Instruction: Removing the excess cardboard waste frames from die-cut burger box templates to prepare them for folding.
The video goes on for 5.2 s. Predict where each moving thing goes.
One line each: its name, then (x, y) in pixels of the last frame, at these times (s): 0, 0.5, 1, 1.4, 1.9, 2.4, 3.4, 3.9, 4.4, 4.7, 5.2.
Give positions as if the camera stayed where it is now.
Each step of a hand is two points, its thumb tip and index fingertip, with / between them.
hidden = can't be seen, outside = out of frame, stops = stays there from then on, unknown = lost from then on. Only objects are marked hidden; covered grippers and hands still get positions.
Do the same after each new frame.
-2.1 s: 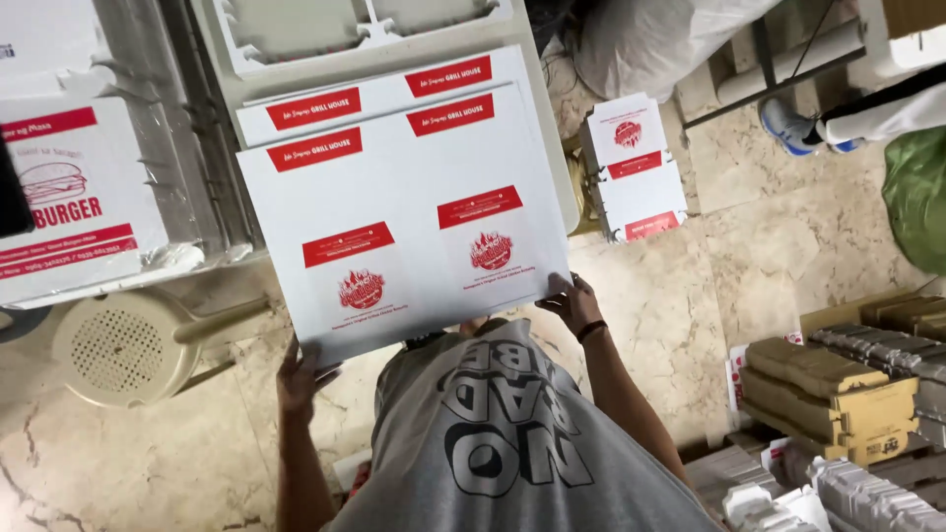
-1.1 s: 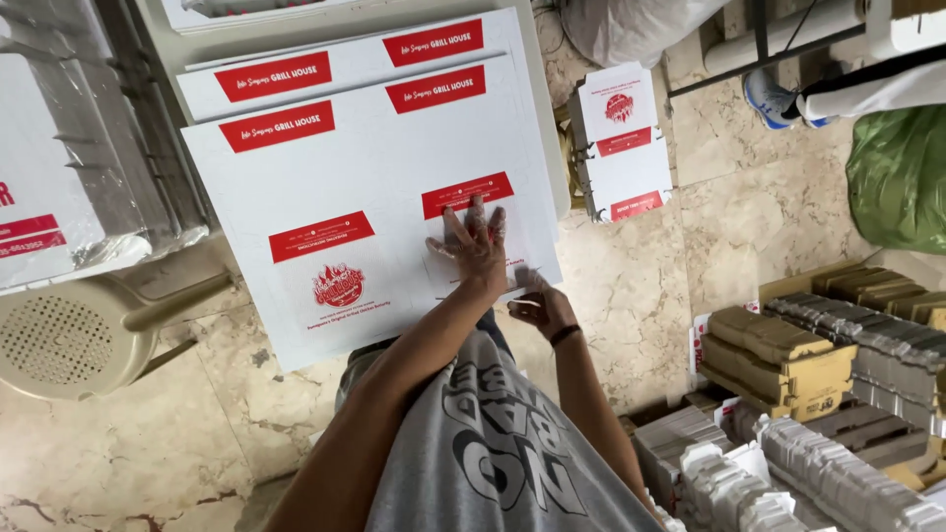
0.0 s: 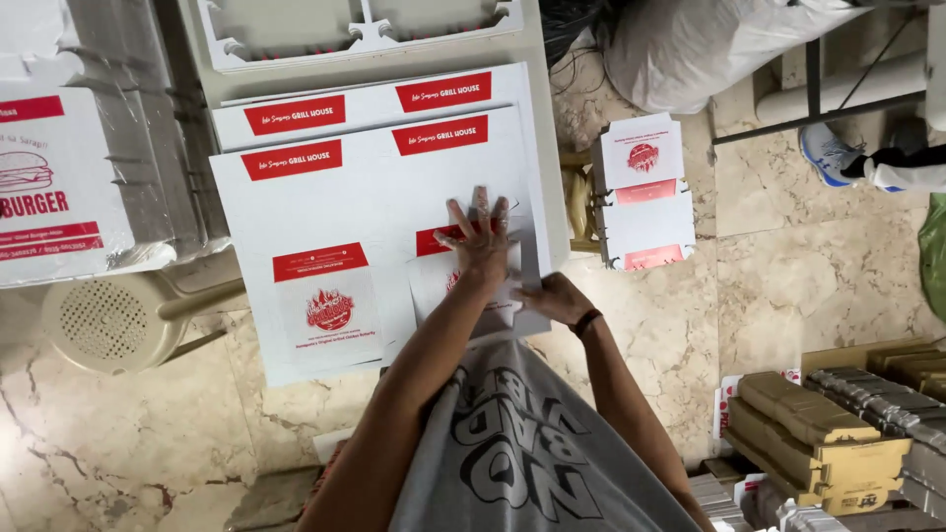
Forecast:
white die-cut cardboard sheet with two red Grill House box templates: (386, 245) (389, 247) (389, 247) (377, 245) (386, 249) (384, 245) (397, 243) (397, 248) (411, 242) (397, 248) (387, 249)
left hand: (509, 255)/(501, 203) (496, 235)/(474, 178) (482, 238)/(469, 177) (500, 225)/(469, 171) (493, 231)/(510, 199) (500, 229)/(511, 194) (367, 345)/(381, 294) (372, 342)/(385, 287) (356, 338)/(363, 278) (349, 336)/(353, 278) (300, 359)/(322, 369)
right hand: (520, 288)/(525, 299) (528, 222)/(513, 256) (533, 225)/(525, 256) (530, 234)/(520, 251) (509, 200)/(520, 218) (521, 197)/(527, 215) (400, 337)/(410, 353) (392, 345)/(405, 355) (363, 360)/(369, 381) (322, 382)/(330, 390) (300, 345)/(319, 352)

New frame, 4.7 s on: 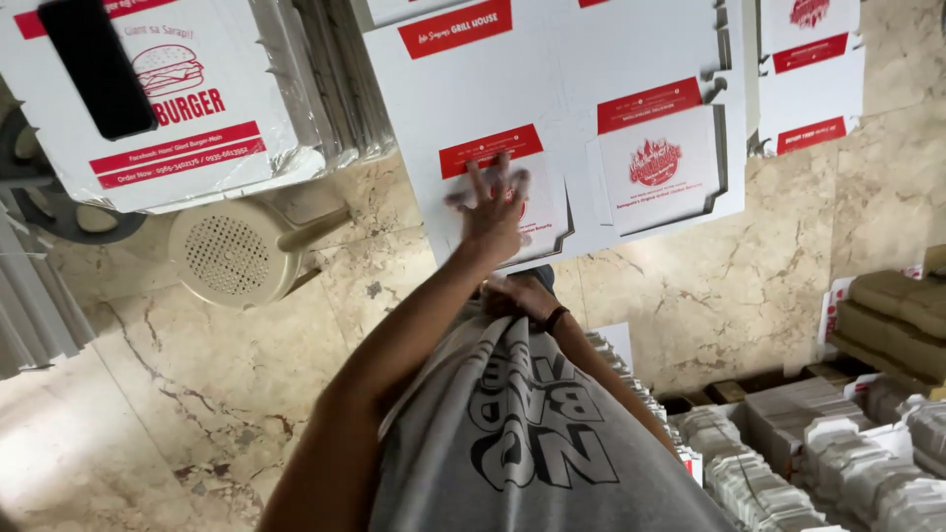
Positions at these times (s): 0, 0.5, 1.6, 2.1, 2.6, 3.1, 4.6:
white die-cut cardboard sheet with two red Grill House box templates: (568, 127) (565, 125) (566, 118) (552, 110) (556, 119) (560, 111) (566, 127)
left hand: (518, 232)/(521, 166) (471, 259)/(480, 273) (408, 185)/(449, 204) (407, 172)/(446, 193) (411, 158)/(440, 180) (404, 145)/(438, 165) (431, 245)/(391, 222)
right hand: (491, 283)/(492, 294) (475, 243)/(498, 247) (424, 166)/(463, 184) (418, 167)/(451, 186) (424, 167)/(454, 188) (429, 166)/(457, 184) (554, 198)/(585, 206)

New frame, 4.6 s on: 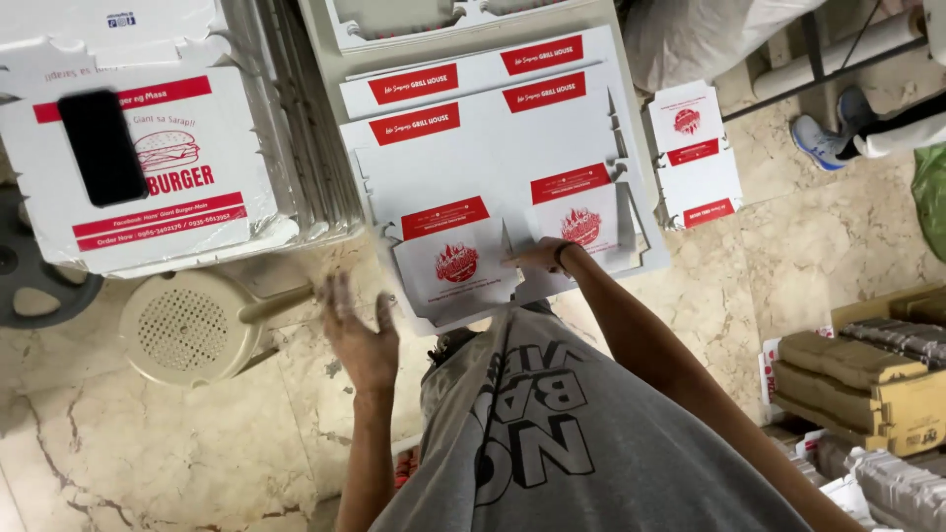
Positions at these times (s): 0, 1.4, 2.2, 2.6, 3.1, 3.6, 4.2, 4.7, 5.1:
left hand: (396, 289)/(360, 269) (477, 219)/(448, 165) (492, 211)/(451, 160) (469, 314)/(449, 323) (505, 234)/(500, 251) (518, 203)/(529, 227) (512, 205)/(539, 219) (508, 194)/(533, 202) (515, 170)/(540, 190)
right hand: (503, 256)/(531, 265) (521, 211)/(514, 235) (518, 201)/(516, 229) (524, 196)/(519, 229) (517, 222)/(523, 250) (533, 180)/(543, 209) (527, 199)/(544, 213) (524, 204)/(550, 216) (531, 213)/(548, 221)

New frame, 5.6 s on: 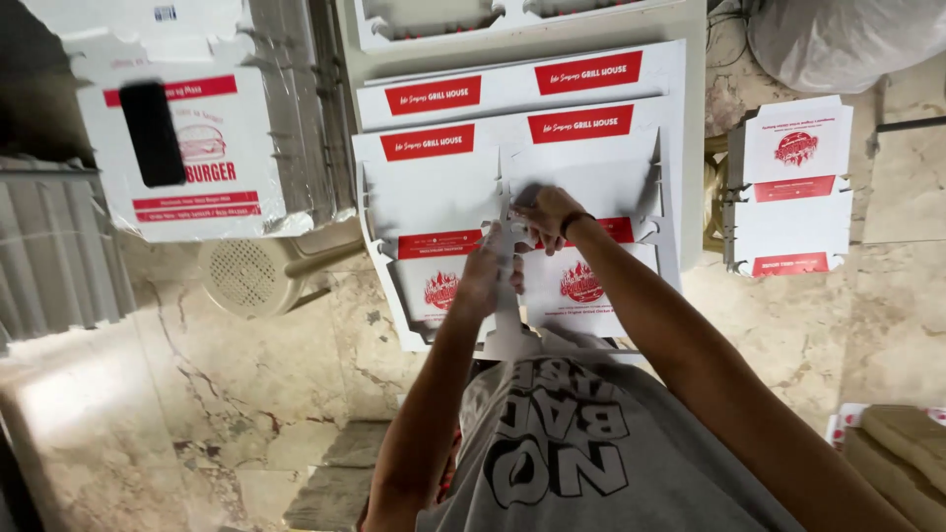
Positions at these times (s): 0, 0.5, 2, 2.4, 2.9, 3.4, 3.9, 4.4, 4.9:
white die-cut cardboard sheet with two red Grill House box templates: (510, 232) (513, 233) (505, 224) (511, 276) (567, 239) (495, 225) (505, 222) (511, 201) (503, 199)
left hand: (494, 222)/(525, 248) (516, 218)/(526, 247) (533, 157)/(523, 93) (538, 216)/(530, 164) (378, 205)/(409, 191) (481, 310)/(484, 304) (386, 327)/(377, 310) (434, 292)/(392, 271) (628, 268)/(619, 209)
right hand: (513, 212)/(531, 241) (524, 227)/(530, 240) (535, 319)/(513, 321) (543, 343)/(543, 334) (756, 368)/(784, 312) (460, 163)/(479, 98) (638, 317)/(636, 320) (656, 289)/(655, 288) (656, 264)/(660, 249)

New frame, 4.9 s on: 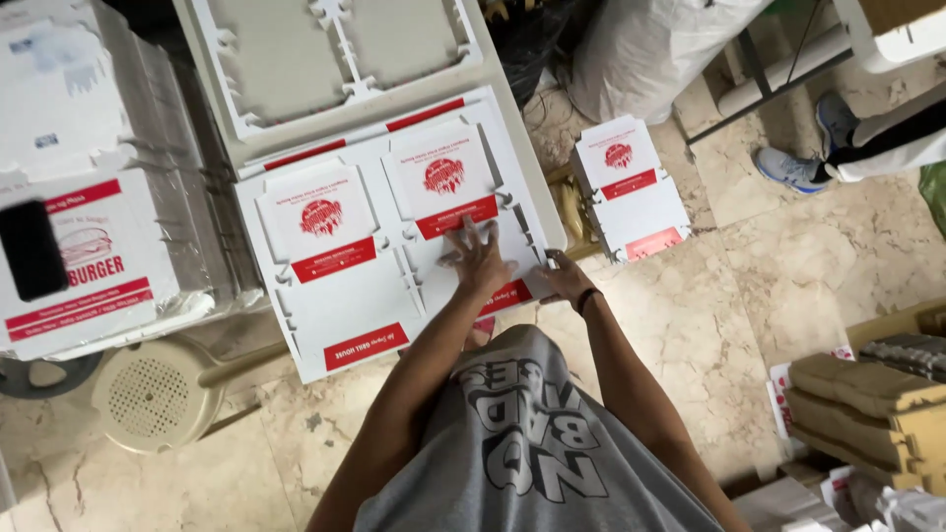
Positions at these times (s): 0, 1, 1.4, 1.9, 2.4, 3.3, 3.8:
white die-cut cardboard sheet with two red Grill House box templates: (396, 241) (385, 215) (395, 213) (376, 217) (369, 222) (373, 216) (369, 211)
left hand: (514, 269)/(492, 224) (522, 271)/(493, 218) (519, 272)/(494, 219) (509, 283)/(508, 238) (511, 282)/(508, 242) (520, 277)/(505, 231) (501, 268)/(499, 220)
right hand: (541, 264)/(542, 254) (534, 286)/(543, 289) (540, 282)/(548, 277) (538, 276)/(553, 275) (544, 278)/(558, 277) (530, 273)/(539, 301) (521, 274)/(533, 308)

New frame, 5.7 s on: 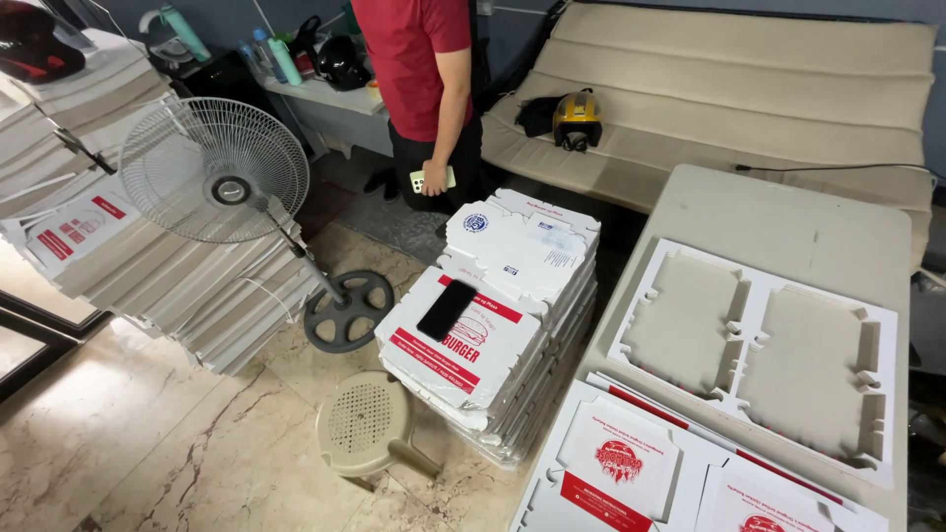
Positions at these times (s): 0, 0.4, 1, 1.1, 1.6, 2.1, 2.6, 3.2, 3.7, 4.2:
white die-cut cardboard sheet with two red Grill House box templates: (687, 495) (687, 495) outside outside outside outside outside (687, 524) outside outside
left hand: (559, 517)/(587, 488) (578, 326)/(609, 310) outside outside outside outside outside outside outside outside

